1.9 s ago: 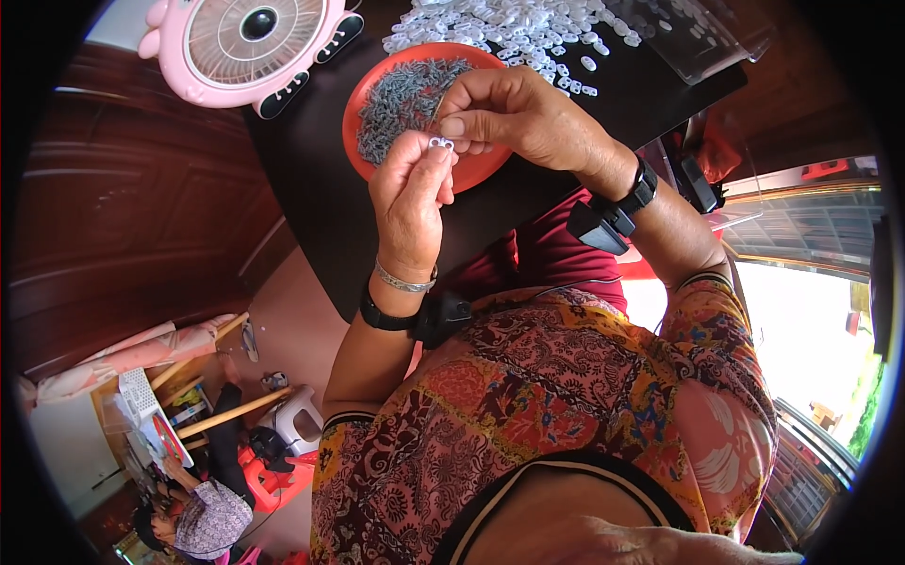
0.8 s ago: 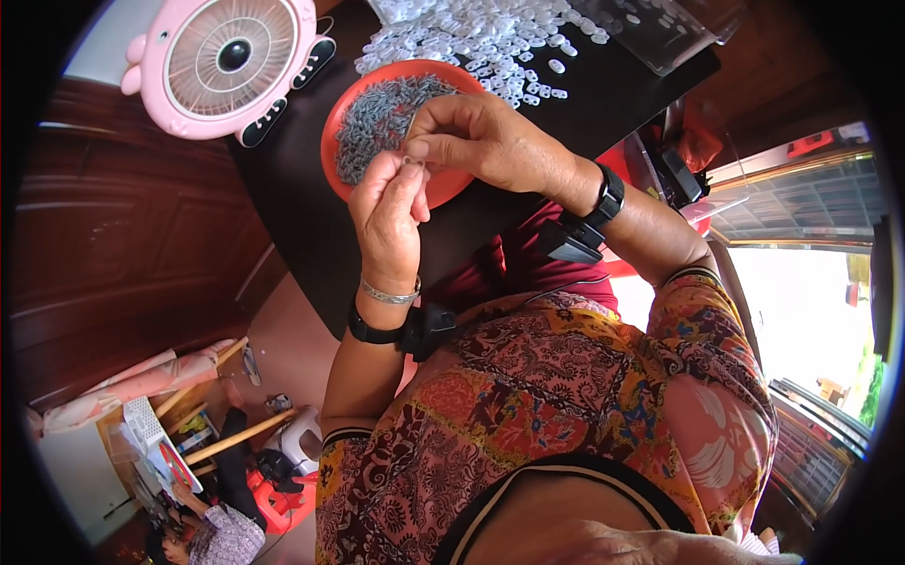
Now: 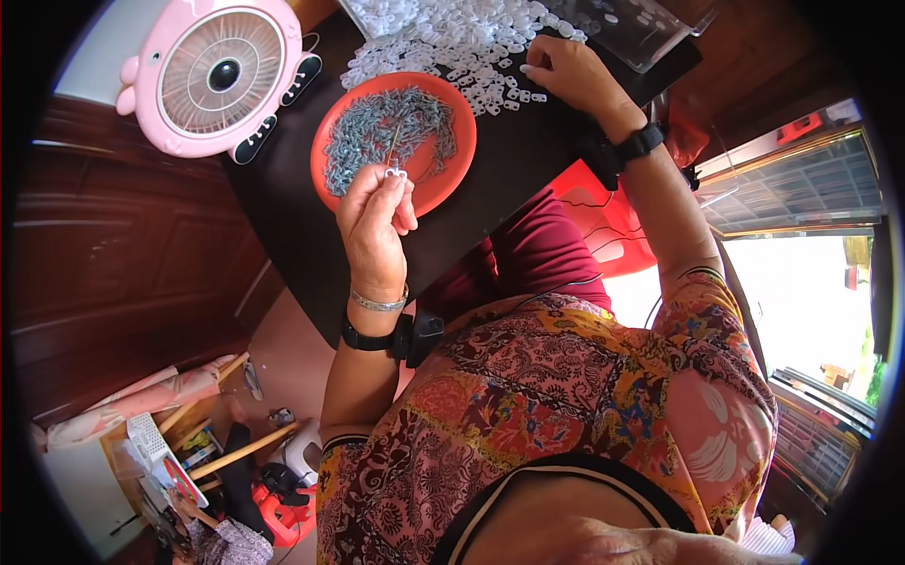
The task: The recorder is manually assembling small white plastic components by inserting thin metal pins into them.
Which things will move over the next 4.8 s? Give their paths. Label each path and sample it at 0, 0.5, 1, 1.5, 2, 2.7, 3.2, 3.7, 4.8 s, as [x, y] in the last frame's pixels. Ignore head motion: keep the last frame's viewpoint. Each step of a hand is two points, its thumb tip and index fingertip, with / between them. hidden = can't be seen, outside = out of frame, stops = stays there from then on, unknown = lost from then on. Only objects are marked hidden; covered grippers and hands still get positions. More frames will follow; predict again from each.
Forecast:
white plastic two-hole base piece: [396, 174] [403, 177] [411, 178] [414, 179] [415, 179] [416, 180] [415, 186] stops
white plastic oval cap piece: [526, 68] [439, 123] [415, 155] [416, 155] [413, 169] [410, 168] [414, 177] [415, 183] [405, 179]
thin metal pin: [396, 165] [404, 167] [414, 169] [416, 171] hidden hidden hidden hidden hidden
left hand: [393, 174]/[405, 189] [397, 179]/[409, 193] [406, 180]/[416, 195] [410, 183]/[419, 198] [409, 180]/[417, 202] [397, 175]/[414, 197] [388, 171]/[414, 179] [390, 180]/[416, 193] [384, 178]/[406, 188]
right hand: [528, 70]/[534, 61] [454, 118]/[439, 115] [430, 148]/[416, 142] [430, 152]/[419, 145] [425, 178]/[414, 165] [418, 193]/[414, 161] [413, 199]/[398, 165] [416, 202]/[402, 174] [417, 205]/[423, 183]

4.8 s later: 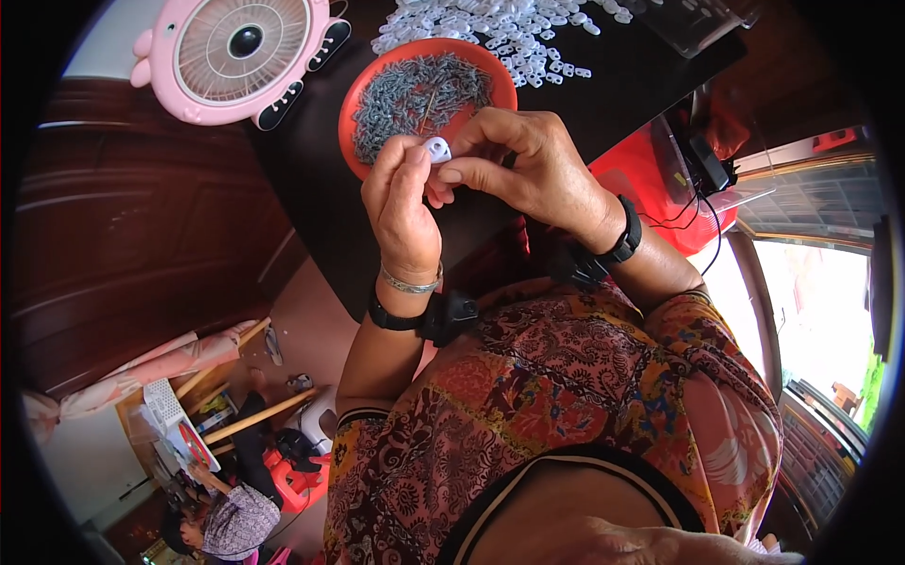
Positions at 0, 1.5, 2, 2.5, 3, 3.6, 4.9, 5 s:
white plastic two-hole base piece: [441, 157] hidden [432, 186] [441, 175] [443, 174] [446, 181] stops
white plastic oval cap piece: [437, 148] [436, 162] [407, 143] [421, 146] [407, 148] [415, 156] [438, 153] [438, 154]
left hand: [415, 146]/[438, 158] [421, 163]/[438, 181] [389, 140]/[412, 164] [398, 146]/[422, 148] [389, 146]/[419, 160] [394, 154]/[425, 167] [421, 149]/[436, 167] [423, 151]/[437, 169]
right hand: [450, 176]/[456, 153] [442, 183]/[457, 193] [440, 189]/[446, 197] [452, 173]/[453, 190] [456, 173]/[453, 191] [456, 176]/[462, 199] unknown

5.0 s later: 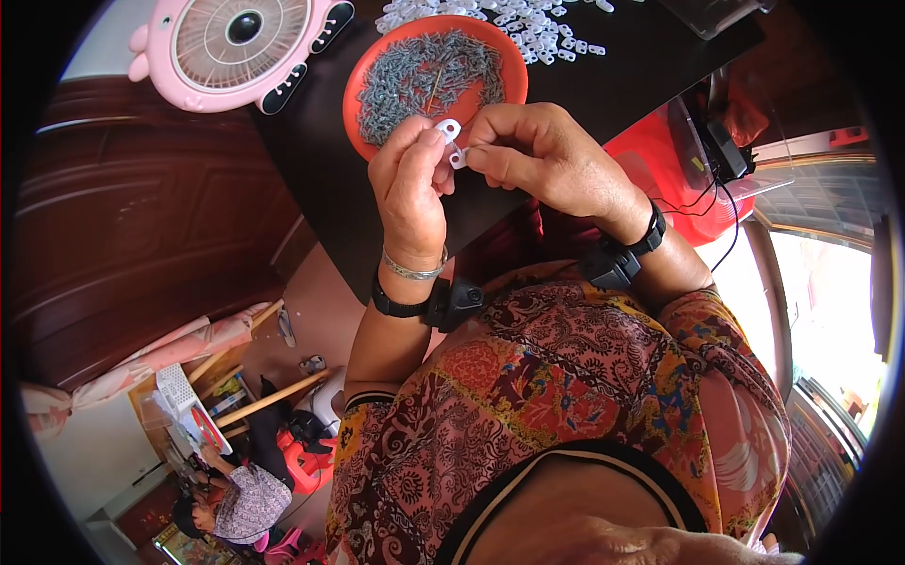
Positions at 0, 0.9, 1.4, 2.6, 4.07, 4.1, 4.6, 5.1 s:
white plastic two-hole base piece: [458, 158] [466, 153] [463, 139] [470, 135] [487, 158] [487, 158] hidden hidden
white plastic oval cap piece: [447, 130] [463, 133] [456, 126] [455, 127] [484, 151] [484, 152] hidden hidden
left hand: [430, 127]/[446, 146] [447, 130]/[461, 157] [441, 125]/[454, 157] [433, 125]/[454, 151] [463, 140]/[464, 177] [462, 140]/[463, 177] [453, 140]/[463, 173] [452, 134]/[469, 163]
right hand: [472, 157]/[480, 166] [474, 149]/[483, 160] [469, 146]/[477, 154] [469, 153]/[476, 147] [481, 181]/[482, 145] [480, 181]/[481, 146] [544, 63]/[546, 36] outside

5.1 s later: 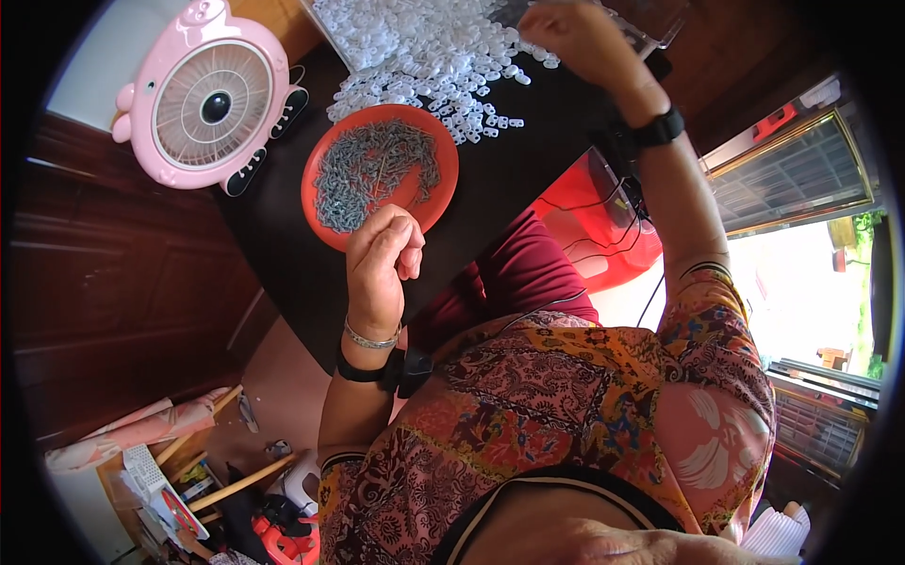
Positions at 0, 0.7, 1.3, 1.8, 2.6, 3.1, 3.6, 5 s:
white plastic two-hole base piece: hidden [484, 115] [404, 188] [389, 200] [367, 192] [369, 201] [363, 201] [353, 205]
left hand: [399, 218]/[415, 243] [406, 214]/[419, 240] [388, 200]/[429, 206] [373, 199]/[409, 202] [358, 200]/[384, 201] [360, 201]/[384, 209] [356, 203]/[368, 212] [346, 208]/[359, 214]
right hand: [531, 33]/[530, 23] [488, 95]/[487, 93] [413, 179]/[400, 173] [403, 195]/[387, 189] [380, 187]/[381, 180] [378, 194]/[380, 191] [412, 202]/[413, 197] [412, 184]/[409, 178]

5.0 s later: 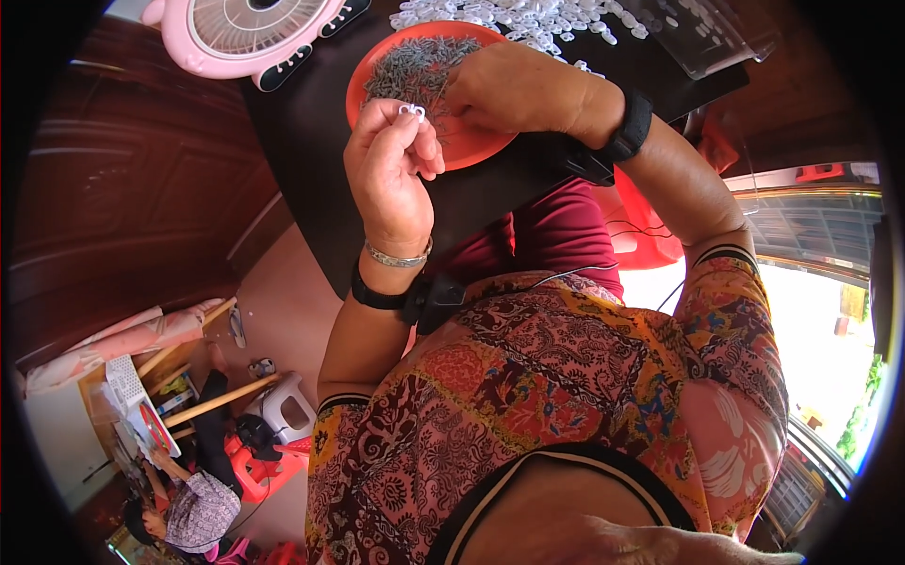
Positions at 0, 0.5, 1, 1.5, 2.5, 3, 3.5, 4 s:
white plastic two-hole base piece: [412, 112] [414, 109] [432, 117] [440, 120] [450, 119] [438, 116] [432, 109] hidden
left hand: [402, 113]/[416, 122] [405, 113]/[419, 122] [424, 116]/[436, 130] [432, 120]/[443, 133] [446, 123]/[451, 143] [434, 116]/[443, 130] [425, 110]/[434, 125] unknown
right hand: [472, 108]/[470, 102] [461, 123]/[469, 118] [459, 97]/[463, 93] [460, 94]/[454, 100] [450, 109]/[459, 116] [491, 55]/[489, 46] [587, 26]/[593, 19] outside/[598, 1]

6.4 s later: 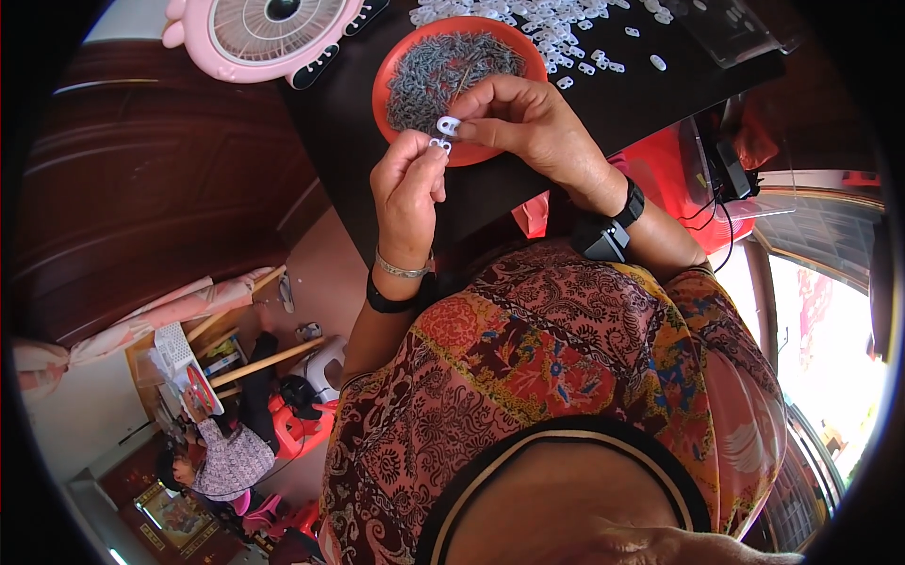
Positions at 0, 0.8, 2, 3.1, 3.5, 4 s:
white plastic two-hole base piece: [440, 145] [449, 143] [460, 145] hidden hidden hidden
left hand: [436, 147]/[440, 163] [446, 145]/[450, 163] [444, 131]/[463, 152] [453, 147]/[473, 163] [461, 146]/[486, 157] [464, 152]/[486, 162]
right hand: [463, 132]/[454, 119] [463, 137]/[457, 129] [468, 158]/[459, 126] [477, 172]/[476, 152] unknown

